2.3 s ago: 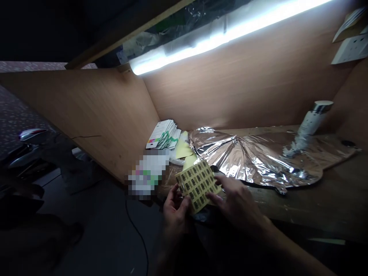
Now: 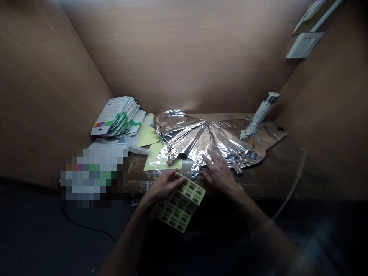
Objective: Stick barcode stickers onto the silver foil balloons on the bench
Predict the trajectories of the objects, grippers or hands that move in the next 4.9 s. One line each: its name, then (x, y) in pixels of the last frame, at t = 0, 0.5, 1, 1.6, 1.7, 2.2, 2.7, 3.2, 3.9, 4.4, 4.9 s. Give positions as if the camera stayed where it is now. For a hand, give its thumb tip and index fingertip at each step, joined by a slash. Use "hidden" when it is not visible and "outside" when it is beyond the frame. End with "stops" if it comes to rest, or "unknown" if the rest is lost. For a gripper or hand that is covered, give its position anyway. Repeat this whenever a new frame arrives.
yellow barcode sticker sheet: (179, 203) (185, 202) (195, 204) (201, 208) (199, 206) (198, 209) (198, 210) (182, 201) (170, 184) (171, 186) (170, 188)
left hand: (187, 178)/(186, 182) (191, 183)/(188, 187) (197, 180)/(194, 184) (198, 179)/(195, 185) (198, 178)/(193, 184) (200, 179)/(196, 186) (202, 182)/(197, 189) (190, 179)/(188, 183) (174, 163)/(171, 166) (176, 163)/(176, 162) (176, 165)/(177, 162)
right hand: (204, 170)/(204, 156) (237, 174)/(228, 170) (208, 187)/(201, 182) (211, 187)/(206, 182) (211, 186)/(206, 181) (218, 176)/(217, 176) (215, 166)/(223, 169) (212, 170)/(215, 170) (245, 181)/(234, 179) (227, 168)/(229, 164) unknown

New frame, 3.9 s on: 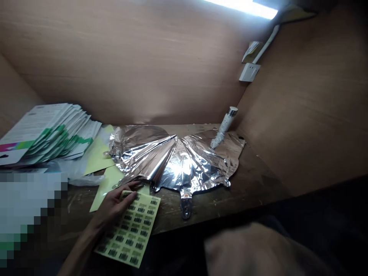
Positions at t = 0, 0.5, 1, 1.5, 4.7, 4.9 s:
yellow barcode sticker sheet: (130, 228) (130, 232) (130, 235) (128, 241) (234, 193) (228, 200)
silver foil balloon: (194, 163) (192, 162) (187, 161) (183, 161) hidden hidden
left hand: (136, 195)/(133, 199) (138, 196)/(140, 192) (138, 198)/(142, 191) (137, 198)/(141, 193) (168, 181)/(168, 169) (177, 188)/(178, 175)
right hand: (218, 216)/(207, 211) (200, 188)/(201, 181) unknown

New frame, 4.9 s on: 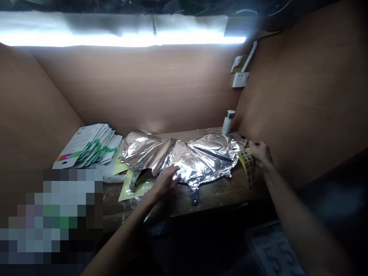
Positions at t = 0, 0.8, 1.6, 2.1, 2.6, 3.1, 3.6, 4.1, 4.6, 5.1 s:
yellow barcode sticker sheet: (228, 189) (194, 219) (194, 220) (224, 212) (222, 205) (189, 206) (180, 213) (186, 218) (224, 223) (223, 197)
silver foil balloon: (202, 159) (194, 161) (194, 161) (201, 157) (146, 137) (149, 155) stops
left hand: (183, 180)/(184, 170) (188, 193)/(188, 206) (185, 201)/(183, 216) (213, 166)/(204, 169) (143, 129)/(137, 136) (183, 188)/(183, 202) (172, 195)/(173, 206) (173, 197)/(172, 210) (214, 171)/(208, 170) (215, 165)/(205, 168)

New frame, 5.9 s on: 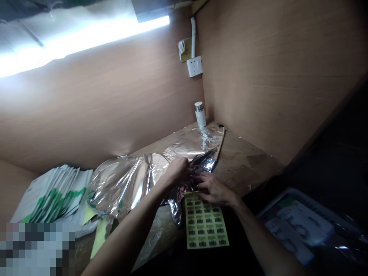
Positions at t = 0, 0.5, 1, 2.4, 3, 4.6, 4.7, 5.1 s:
yellow barcode sticker sheet: (205, 221) (200, 211) (204, 214) outside (208, 258) (201, 201) (201, 192) (187, 264)
silver foil balloon: (179, 165) (176, 165) hidden (120, 189) (120, 189) hidden hidden hidden
silver foil balloon: hidden hidden (179, 168) (179, 168) (181, 168) (112, 181) (104, 185) (106, 194)
silver foil balloon: hidden hidden hidden hidden hidden (178, 168) (174, 171) (170, 175)
right hand: (199, 195)/(197, 194) (198, 187)/(199, 187) (203, 192)/(207, 194) (170, 200)/(175, 195) (216, 234)/(221, 238) (203, 179)/(205, 183) (208, 176)/(209, 178) (187, 226)/(197, 227)

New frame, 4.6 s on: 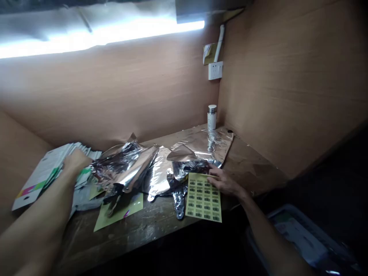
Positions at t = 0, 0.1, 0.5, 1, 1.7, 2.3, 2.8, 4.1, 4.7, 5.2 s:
yellow barcode sticker sheet: (204, 198) (205, 189) (192, 246) (154, 242) (164, 251) (167, 257) (167, 262) (205, 198) (166, 233) (164, 254)
silver foil balloon: (122, 165) (115, 167) (117, 175) (117, 175) (117, 175) (117, 175) (117, 175) hidden hidden hidden
silver foil balloon: (185, 163) (182, 165) (178, 168) (178, 168) (178, 168) (178, 168) (178, 168) (146, 140) (132, 170) (132, 170)
left hand: (108, 153)/(95, 151) (105, 149)/(100, 148) (172, 230)/(183, 226) (146, 219)/(152, 213) (152, 222)/(155, 230) (154, 218)/(156, 230) (156, 222)/(156, 236) (145, 141)/(139, 152) (152, 210)/(156, 220) (146, 221)/(151, 230)
right hand: (208, 178)/(210, 182) (214, 175)/(214, 177) (196, 213)/(204, 216) (167, 212)/(163, 197) (174, 221)/(175, 218) (174, 224)/(167, 223) (175, 192)/(178, 191) (206, 182)/(209, 185) (173, 213)/(168, 205) (171, 200)/(171, 201)

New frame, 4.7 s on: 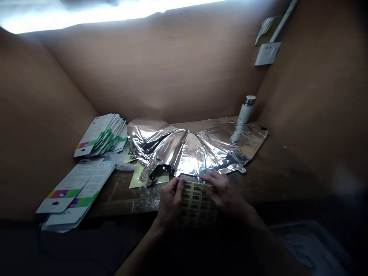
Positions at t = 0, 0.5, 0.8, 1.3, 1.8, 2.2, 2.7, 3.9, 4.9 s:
yellow barcode sticker sheet: (197, 204) (190, 220) (191, 221) (234, 229) (246, 209) (235, 187) (227, 189) (249, 183) (188, 218)
silver foil balloon: (210, 152) (210, 152) (210, 152) (208, 152) (207, 150) (210, 146) (212, 145) (151, 137) (146, 150)
left hand: (185, 181)/(187, 191) (177, 190)/(178, 198) (177, 191)/(178, 200) (228, 164)/(221, 162) (230, 162)/(224, 163) (229, 153)/(222, 158) (238, 150)/(226, 150) (136, 115)/(136, 116) (176, 190)/(178, 204)
right hand: (204, 189)/(198, 181) (202, 178)/(201, 179) (199, 174)/(203, 172) (241, 211)/(240, 214) (255, 199)/(255, 202) (236, 171)/(238, 174) (229, 172)/(225, 170) (255, 170)/(259, 175) (187, 194)/(183, 192)

